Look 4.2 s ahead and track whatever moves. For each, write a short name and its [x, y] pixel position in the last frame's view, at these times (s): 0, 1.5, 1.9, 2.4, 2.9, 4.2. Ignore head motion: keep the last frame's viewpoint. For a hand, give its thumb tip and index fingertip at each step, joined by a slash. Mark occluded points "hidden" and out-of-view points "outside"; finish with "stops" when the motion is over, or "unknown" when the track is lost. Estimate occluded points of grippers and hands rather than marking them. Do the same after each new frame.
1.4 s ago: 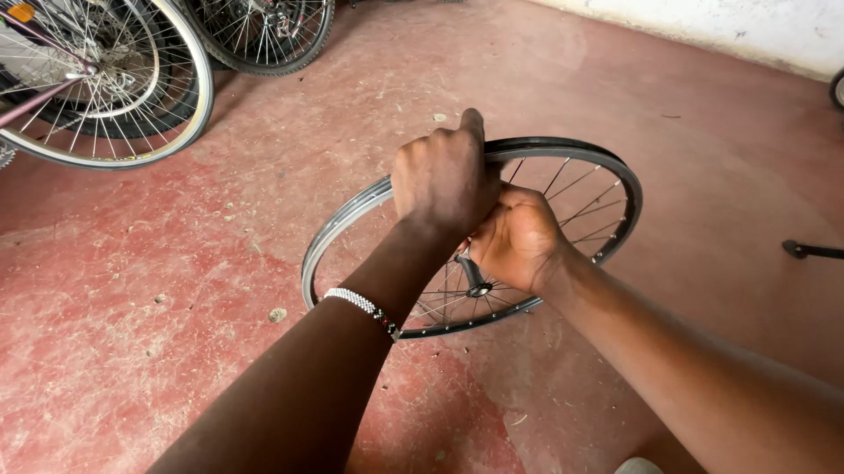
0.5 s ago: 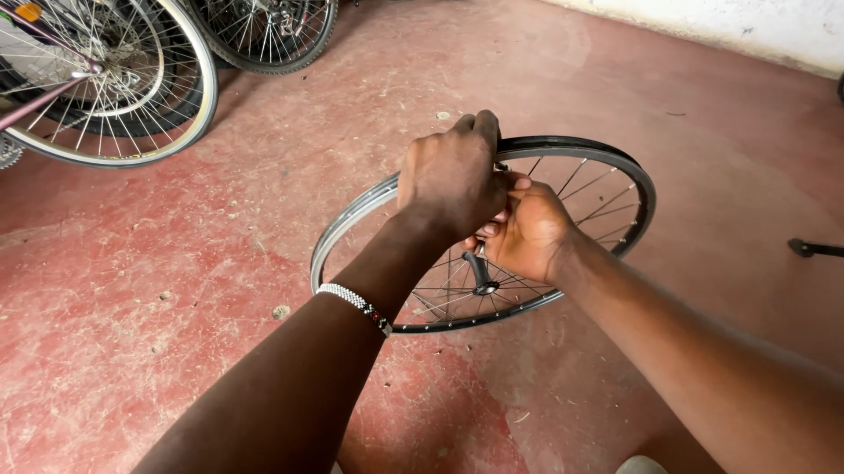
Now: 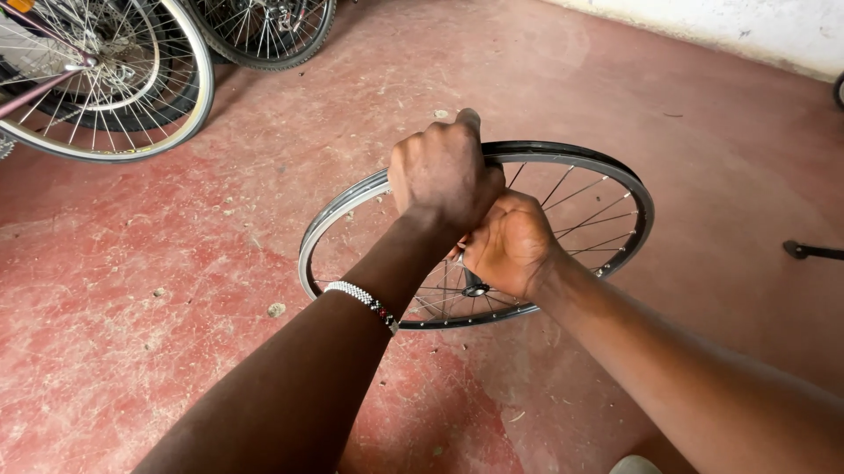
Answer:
left hand: [478, 170]/[465, 146] [480, 183]/[478, 164] [476, 178]/[478, 162] [464, 174]/[474, 151] [473, 178]/[484, 154] [480, 188]/[475, 168]
right hand: [479, 196]/[491, 198] [493, 184]/[503, 197] [505, 162]/[505, 176] [490, 172]/[473, 175] [496, 172]/[470, 187] [495, 178]/[498, 180]

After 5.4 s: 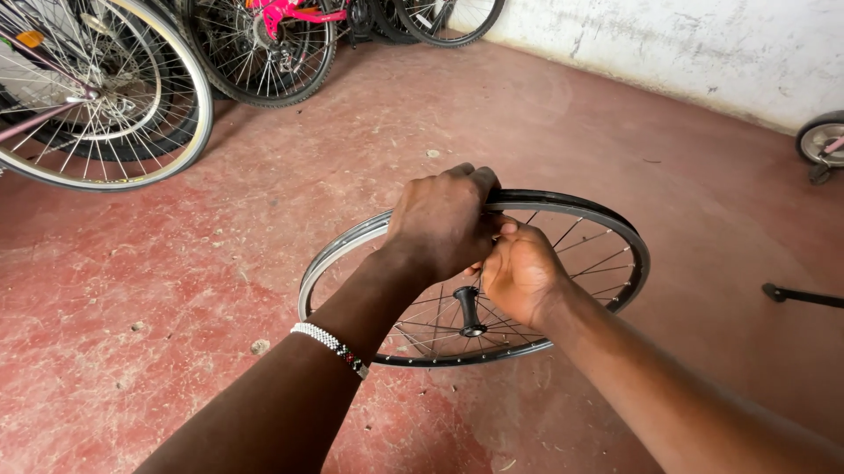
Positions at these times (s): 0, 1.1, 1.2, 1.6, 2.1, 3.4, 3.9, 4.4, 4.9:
small round metal spoke wrench: hidden [494, 214] [496, 215] [495, 215] [492, 215] [491, 206] [492, 209] [493, 213] [496, 235]
left hand: [477, 231]/[483, 203] [487, 225]/[493, 199] [487, 229]/[491, 202] [484, 226]/[471, 198] [492, 225]/[502, 202] [487, 216]/[489, 195] [486, 221]/[472, 194] [500, 223]/[497, 196] [485, 226]/[484, 203]
right hand: [493, 221]/[502, 220] [488, 228]/[508, 232] [490, 232]/[514, 233] [498, 225]/[509, 229] [492, 231]/[502, 228] [489, 228]/[506, 222] [480, 228]/[478, 225] [494, 229]/[495, 228] [494, 221]/[505, 224]

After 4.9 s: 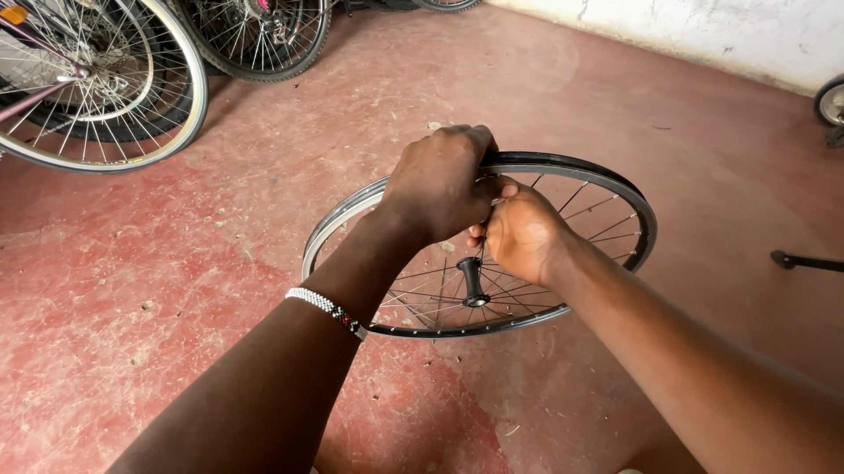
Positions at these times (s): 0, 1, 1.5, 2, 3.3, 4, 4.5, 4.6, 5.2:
small round metal spoke wrench: [496, 200] [490, 180] [495, 179] hidden hidden hidden [493, 180] [491, 201] [493, 197]
left hand: [483, 191]/[482, 167] [485, 197]/[495, 160] [486, 194]/[493, 168] [480, 188]/[474, 166] [487, 174]/[477, 154] [483, 184]/[467, 163] [489, 192]/[494, 167] [486, 188]/[489, 165] [498, 175]/[495, 159]
right hand: [493, 186]/[504, 189] [497, 180]/[503, 198] [495, 183]/[513, 201] [503, 166]/[485, 176] [495, 169]/[465, 178] [488, 178]/[470, 189] [492, 197]/[494, 189] [495, 196]/[492, 185] [487, 182]/[479, 200]

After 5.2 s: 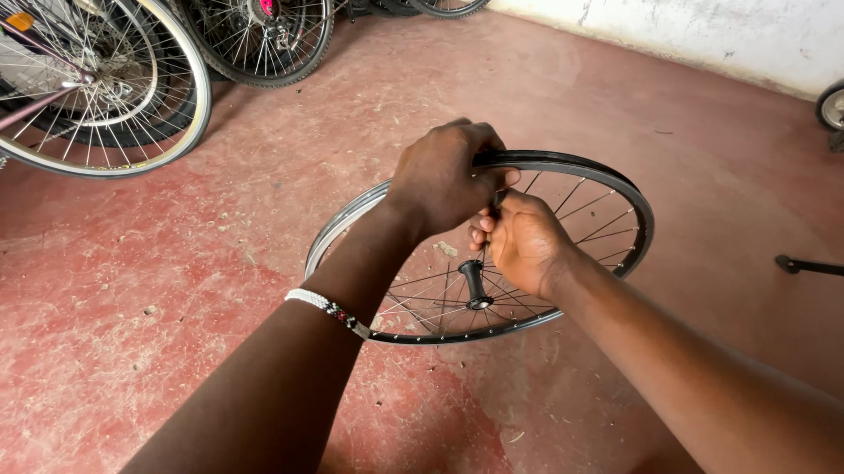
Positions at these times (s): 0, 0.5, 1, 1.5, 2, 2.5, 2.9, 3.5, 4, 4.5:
small round metal spoke wrench: [497, 200] hidden hidden hidden [484, 192] [514, 190] [521, 206] [507, 208] stops
left hand: [503, 179]/[500, 163] [478, 174]/[472, 162] [486, 167]/[468, 155] [475, 167]/[477, 155] [479, 167]/[478, 155] [476, 168]/[473, 157] [490, 145]/[474, 147] [494, 159]/[489, 147] [490, 159]/[489, 147] [486, 162]/[485, 147]
right hand: [491, 185]/[483, 204] [494, 175]/[477, 181] [464, 195]/[474, 169] [488, 172]/[474, 169] [491, 172]/[475, 173] [539, 173]/[523, 181] [494, 166]/[496, 158] [484, 174]/[485, 160] stops

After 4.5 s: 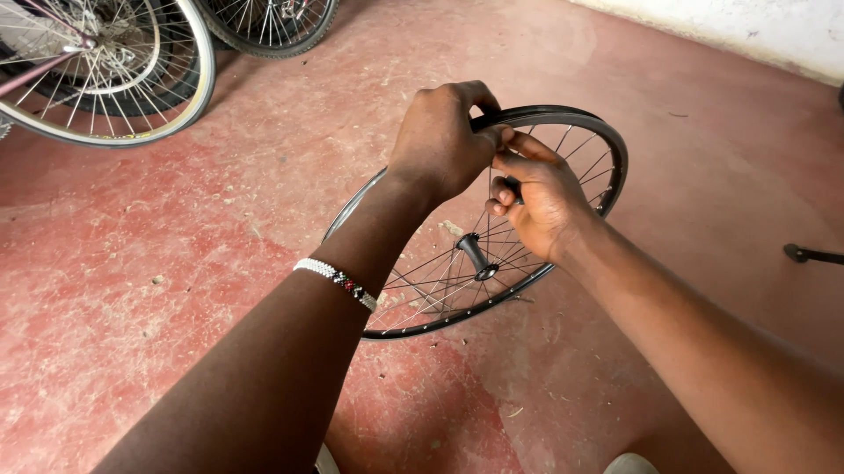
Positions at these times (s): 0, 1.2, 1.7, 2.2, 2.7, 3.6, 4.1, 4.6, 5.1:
left hand: [495, 136]/[494, 121] [502, 140]/[495, 125] [497, 142]/[506, 123] [507, 142]/[515, 116] [505, 139]/[515, 113] [498, 137]/[512, 111] [490, 139]/[505, 127] [498, 137]/[505, 124] [493, 133]/[509, 121]
right hand: [495, 155]/[496, 138] [498, 160]/[505, 139] [502, 155]/[497, 138] [501, 153]/[511, 139] [501, 153]/[502, 139] [500, 144]/[499, 136] [508, 144]/[499, 136] [500, 146]/[507, 135] [492, 139]/[492, 131]

